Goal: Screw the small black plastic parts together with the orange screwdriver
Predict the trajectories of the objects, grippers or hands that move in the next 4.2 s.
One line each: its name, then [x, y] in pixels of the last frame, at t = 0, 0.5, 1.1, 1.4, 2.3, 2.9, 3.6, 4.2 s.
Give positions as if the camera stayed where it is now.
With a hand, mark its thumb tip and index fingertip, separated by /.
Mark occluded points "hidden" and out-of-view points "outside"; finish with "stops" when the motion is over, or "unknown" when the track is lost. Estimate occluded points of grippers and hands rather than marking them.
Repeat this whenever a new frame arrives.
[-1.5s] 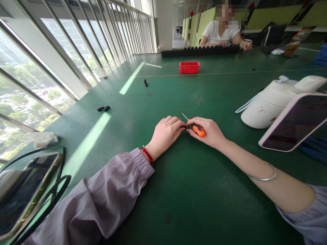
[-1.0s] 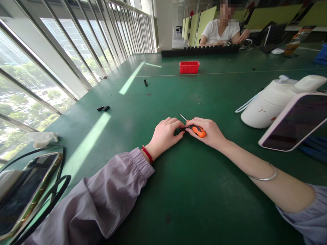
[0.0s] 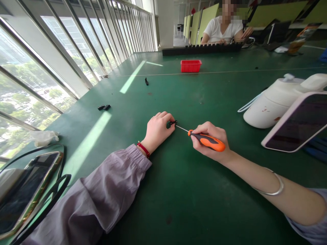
orange and black screwdriver: [203, 138] [201, 137] [201, 138] [200, 140] [204, 128] [196, 128] [195, 129] [194, 134]
small black plastic part: [173, 123] [174, 126] [176, 127] [176, 127] [175, 125] [183, 128] [182, 127] [180, 134]
left hand: [172, 124]/[172, 124] [174, 127]/[175, 127] [175, 128]/[176, 129] [175, 128]/[176, 129] [175, 125]/[175, 126] [184, 130]/[183, 130] [182, 130]/[183, 128] [180, 137]/[180, 136]
right hand: [191, 138]/[195, 137] [191, 137]/[194, 136] [190, 136]/[193, 134] [188, 139]/[193, 129] [195, 128]/[194, 127] [188, 131]/[186, 128] [188, 131]/[185, 128] [187, 136]/[184, 135]

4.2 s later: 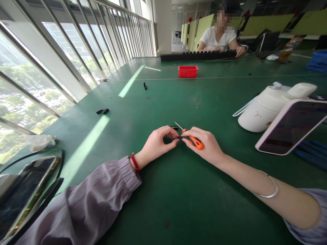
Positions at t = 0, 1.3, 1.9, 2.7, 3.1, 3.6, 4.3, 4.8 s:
orange and black screwdriver: [191, 138] [196, 136] [196, 137] [196, 137] [195, 138] [195, 138] [196, 137] [202, 138]
small black plastic part: [178, 137] [174, 130] [122, 114] [109, 116] [109, 116] [110, 116] [161, 128] [183, 140]
left hand: [178, 141]/[178, 140] [173, 133]/[174, 133] [125, 117]/[124, 117] [108, 117]/[106, 116] [110, 118]/[107, 116] [111, 118]/[108, 117] [159, 129]/[159, 130] [181, 141]/[179, 142]
right hand: [185, 140]/[182, 139] [191, 140]/[187, 138] [191, 141]/[187, 139] [191, 141]/[187, 139] [191, 141]/[187, 139] [191, 141]/[187, 139] [193, 140]/[187, 136] [196, 138]/[193, 133]

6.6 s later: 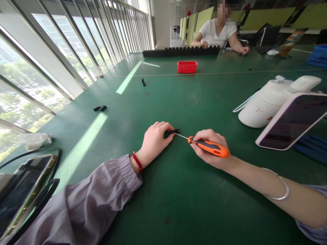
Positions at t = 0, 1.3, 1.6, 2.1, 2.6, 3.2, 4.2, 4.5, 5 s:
orange and black screwdriver: [205, 145] [208, 135] [209, 135] [211, 137] [212, 140] [213, 140] [211, 137] stops
small black plastic part: [173, 132] [179, 128] [179, 128] [179, 128] [179, 128] [179, 127] stops
left hand: [173, 134]/[172, 134] [180, 130]/[184, 126] [180, 130]/[184, 125] [180, 130]/[184, 125] [180, 130]/[184, 125] [179, 128]/[183, 124] stops
right hand: [191, 146]/[195, 143] [196, 136]/[203, 130] [197, 136]/[202, 130] [197, 134]/[202, 129] [196, 135]/[201, 130] [198, 134]/[201, 138] [198, 131]/[202, 134] stops

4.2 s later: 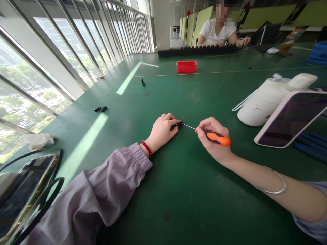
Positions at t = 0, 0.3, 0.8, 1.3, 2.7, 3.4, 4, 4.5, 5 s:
orange and black screwdriver: [209, 135] [209, 136] [209, 136] [208, 136] [208, 135] [209, 134] [209, 130] [210, 129] [212, 135]
right hand: [197, 130]/[200, 133] [196, 131]/[199, 133] [196, 131]/[199, 134] [196, 131]/[199, 133] [196, 131]/[198, 134] [196, 130]/[200, 130] [196, 130]/[202, 123] [197, 131]/[204, 122] [198, 129]/[205, 121]

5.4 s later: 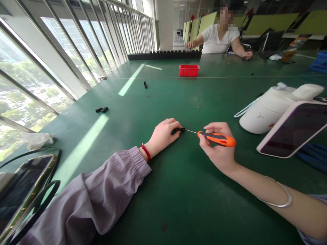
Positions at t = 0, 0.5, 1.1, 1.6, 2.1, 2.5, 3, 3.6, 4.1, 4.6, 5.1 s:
orange and black screwdriver: [213, 137] [214, 138] [214, 145] [211, 145] [213, 145] [213, 146] [208, 140] [204, 133] [202, 135] stops
right hand: [199, 136]/[205, 131] [200, 134]/[205, 130] [199, 136]/[206, 129] [197, 138]/[204, 129] [198, 137]/[203, 131] [198, 138]/[207, 124] [198, 137]/[201, 131] [196, 136]/[196, 130] [196, 138]/[195, 132] stops

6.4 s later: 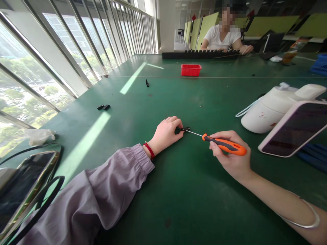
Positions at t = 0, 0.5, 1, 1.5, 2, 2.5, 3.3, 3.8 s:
orange and black screwdriver: [220, 142] [218, 141] [217, 142] [210, 124] [190, 102] [192, 101] [195, 102] [196, 102]
right hand: [209, 144]/[212, 139] [208, 143]/[210, 138] [209, 144]/[210, 140] [203, 116]/[206, 128] [181, 103]/[190, 102] [184, 95]/[190, 97] [187, 100]/[192, 99] [189, 97]/[192, 98]

